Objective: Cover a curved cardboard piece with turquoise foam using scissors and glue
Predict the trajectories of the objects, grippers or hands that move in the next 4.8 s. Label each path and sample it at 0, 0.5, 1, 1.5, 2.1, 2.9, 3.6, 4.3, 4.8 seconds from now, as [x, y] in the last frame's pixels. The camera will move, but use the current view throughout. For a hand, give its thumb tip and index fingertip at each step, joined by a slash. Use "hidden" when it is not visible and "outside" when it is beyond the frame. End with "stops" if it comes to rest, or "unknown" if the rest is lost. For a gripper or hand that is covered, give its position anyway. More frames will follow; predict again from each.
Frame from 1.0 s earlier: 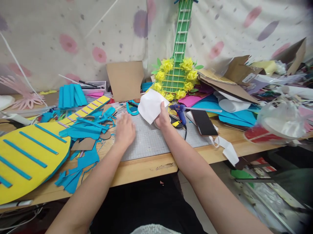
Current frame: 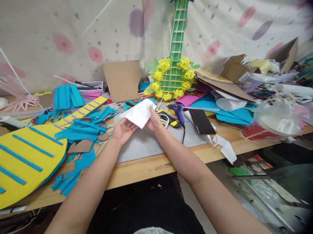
white paper sheet: [139, 114] [133, 119] [126, 120] [128, 119] stops
left hand: [127, 117]/[131, 116] [119, 114]/[122, 111] [122, 122]/[118, 114] [125, 132]/[125, 122] [120, 127]/[119, 119] [120, 128]/[119, 119] [119, 127]/[117, 117] [119, 128]/[118, 118] [119, 127]/[123, 126]
right hand: [150, 106]/[143, 105] [145, 108]/[140, 110] [135, 131]/[131, 125] [139, 125]/[137, 124] [141, 124]/[139, 117] [143, 124]/[140, 116] [143, 123]/[142, 116] [143, 122]/[141, 118] [142, 123]/[141, 121]

